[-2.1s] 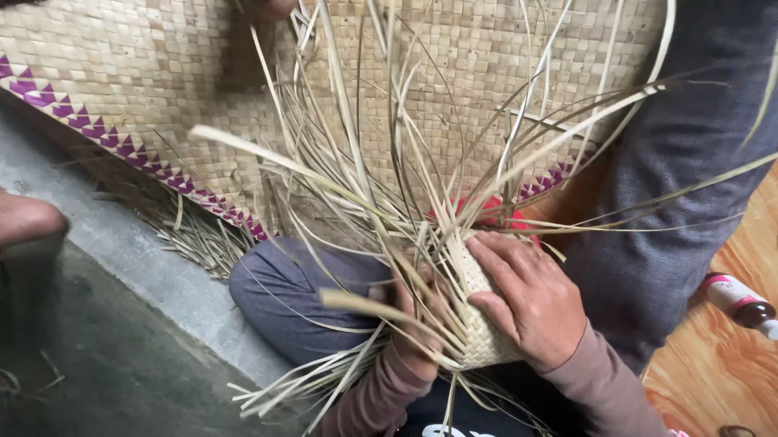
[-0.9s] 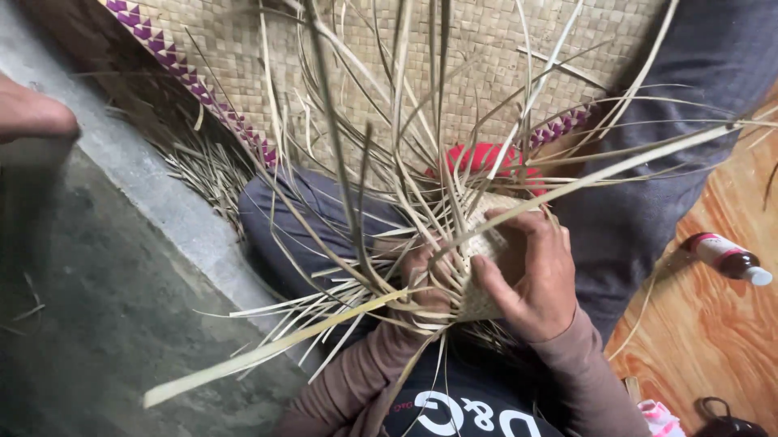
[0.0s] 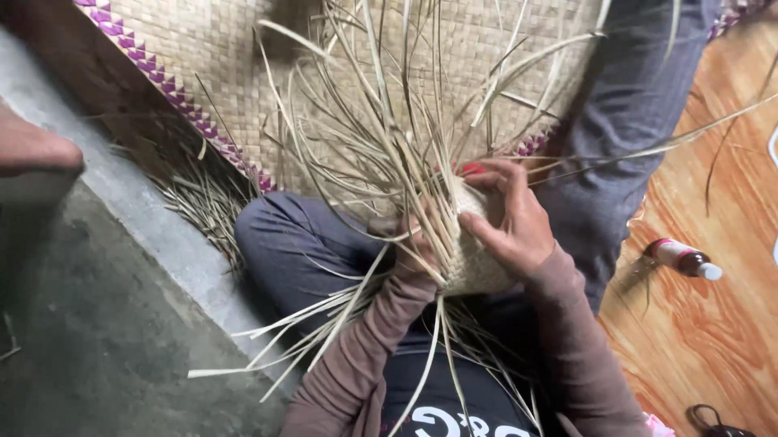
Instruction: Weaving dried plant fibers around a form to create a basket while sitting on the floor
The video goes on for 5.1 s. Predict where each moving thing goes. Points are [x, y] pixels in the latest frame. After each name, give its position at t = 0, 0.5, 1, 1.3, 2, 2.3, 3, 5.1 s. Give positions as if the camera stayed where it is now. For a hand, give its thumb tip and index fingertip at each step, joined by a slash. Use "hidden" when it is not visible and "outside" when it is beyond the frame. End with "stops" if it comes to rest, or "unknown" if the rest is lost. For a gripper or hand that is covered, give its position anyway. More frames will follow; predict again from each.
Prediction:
partly woven straw basket on a form: [472, 243] [472, 234] [479, 247] [481, 236] [486, 221] [484, 235] [472, 245] [486, 210]
left hand: [429, 192]/[432, 191] [443, 195]/[443, 194] [430, 234]/[436, 213] [431, 233]/[444, 211] [446, 176]/[447, 160] [446, 225]/[438, 196] [413, 195]/[414, 210] [394, 166]/[388, 153]
right hand: [462, 220]/[481, 168] [452, 254]/[461, 198] [519, 259]/[501, 228] [517, 245]/[513, 220] [507, 235]/[509, 227] [491, 272]/[535, 231] [422, 215]/[467, 171] [513, 231]/[510, 211]

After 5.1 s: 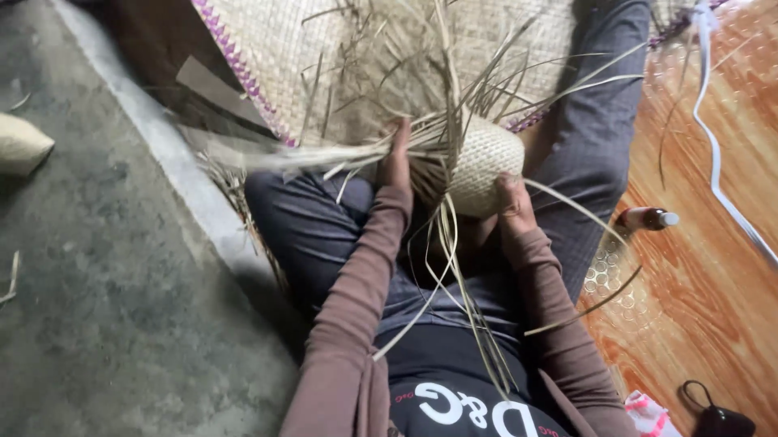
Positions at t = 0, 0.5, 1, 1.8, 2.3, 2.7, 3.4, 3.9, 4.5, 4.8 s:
partly woven straw basket on a form: [480, 164] [505, 148] [474, 172] [466, 161] [478, 167] [472, 169] [474, 175] [468, 176] [477, 162] [486, 161]
left hand: [407, 116]/[399, 124] [426, 112]/[428, 91] [416, 132]/[398, 152] [395, 184]/[398, 187] [436, 137]/[427, 147] [423, 142]/[415, 155] [418, 136]/[406, 159] [414, 139]/[402, 157] [413, 132]/[413, 131] [441, 141]/[438, 124]
right hand: [503, 177]/[500, 169] [524, 175]/[520, 175] [508, 155]/[501, 165] [484, 172]/[468, 119] [484, 198]/[507, 162] [464, 217]/[514, 154] [454, 99]/[484, 48] [710, 356]/[712, 349] [599, 407]/[594, 405] unknown

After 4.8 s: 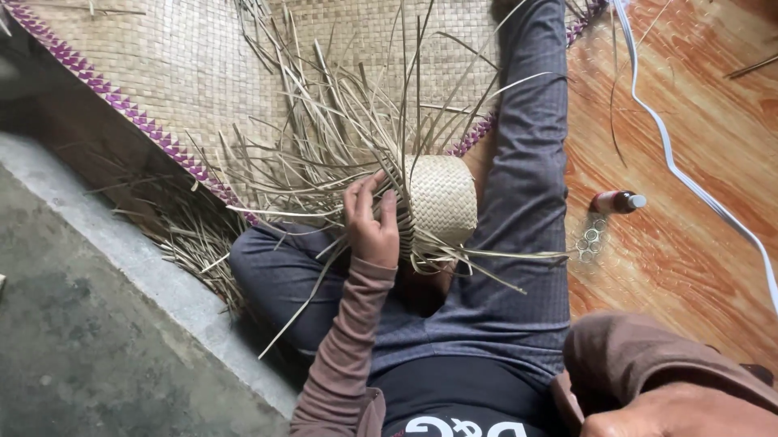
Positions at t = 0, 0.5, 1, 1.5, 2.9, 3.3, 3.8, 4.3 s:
partly woven straw basket on a form: [438, 202] [434, 202] [434, 203] [434, 199] [429, 199] [437, 190] [421, 190] [418, 201]
small brown bottle with white cap and pink-white label: [617, 202] [617, 202] [617, 202] [619, 179] [430, 129] [469, 210] [432, 181] [398, 154]
left hand: [389, 193]/[381, 176] [382, 188]/[375, 177] [386, 183]/[382, 187] [388, 180]/[375, 173] [397, 182]/[403, 188] [391, 173]/[397, 182] [395, 178]/[399, 187] [404, 183]/[402, 183]

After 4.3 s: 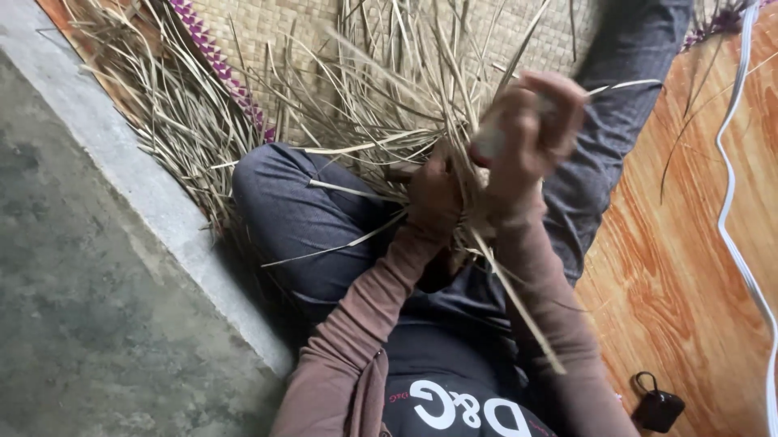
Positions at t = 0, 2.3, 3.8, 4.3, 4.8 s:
partly woven straw basket on a form: [474, 182] [507, 179] [491, 180] stops
small brown bottle with white cap and pink-white label: [498, 134] [506, 90] [562, 145] [547, 152] [542, 189]
left hand: [467, 158]/[461, 156] [458, 152]/[454, 154] [448, 151]/[452, 149] [457, 154]/[458, 153] [454, 155]/[455, 154]
right hand: [511, 108]/[525, 93] [497, 70]/[504, 58] [593, 104]/[584, 101] [571, 112]/[567, 105] [566, 153]/[569, 153]

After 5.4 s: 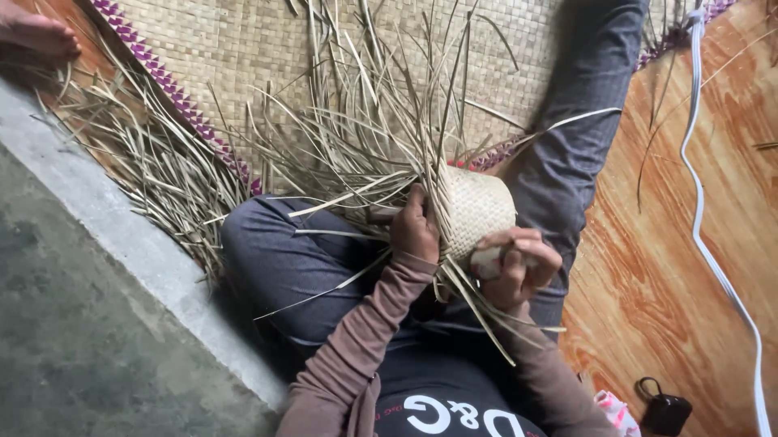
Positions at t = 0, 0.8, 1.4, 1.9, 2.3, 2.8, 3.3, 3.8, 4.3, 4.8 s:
partly woven straw basket on a form: [472, 211] [457, 203] [469, 205] [466, 213] [461, 213] [461, 204] [473, 210] [471, 218] [472, 220] [480, 213]
small brown bottle with white cap and pink-white label: [496, 261] [471, 220] [498, 232] [515, 205] [496, 187] [486, 214] [471, 262] [560, 247] [520, 274] [500, 261]
right hand: [507, 246]/[513, 248] [498, 196]/[490, 194] [523, 211]/[520, 206] [547, 178]/[544, 168] [520, 154]/[514, 154] [497, 192]/[500, 201] [474, 264]/[476, 255] [597, 229]/[596, 221] [528, 263]/[538, 254] [470, 253]/[495, 234]

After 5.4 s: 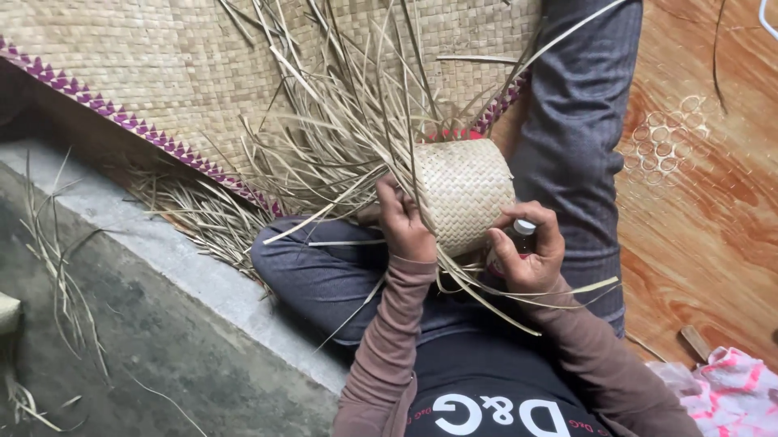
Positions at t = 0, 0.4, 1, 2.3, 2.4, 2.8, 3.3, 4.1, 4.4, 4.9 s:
partly woven straw basket on a form: [462, 194] [462, 197] [463, 197] [450, 190] [453, 198] [449, 190] [464, 190] [467, 193] [465, 198] [475, 184]
small brown bottle with white cap and pink-white label: [513, 245] [546, 228] [540, 225] [456, 134] [439, 116] [440, 212] [449, 256] [539, 236] [528, 221] [544, 229]
left hand: [406, 195]/[408, 179] [409, 185]/[408, 178] [395, 194]/[398, 191] [423, 183]/[422, 193] [421, 183]/[419, 195] [419, 184]/[418, 194] [422, 184]/[419, 191] [417, 261]/[406, 250] [388, 203]/[380, 203] [386, 198]/[381, 192]
right hand: [489, 231]/[506, 211] [550, 201]/[571, 190] [571, 218]/[575, 208] [453, 116]/[459, 112] [428, 80]/[437, 74] [438, 163]/[443, 161] [462, 240]/[466, 241] [514, 190]/[503, 191] [506, 184]/[509, 176] [513, 197]/[508, 191]

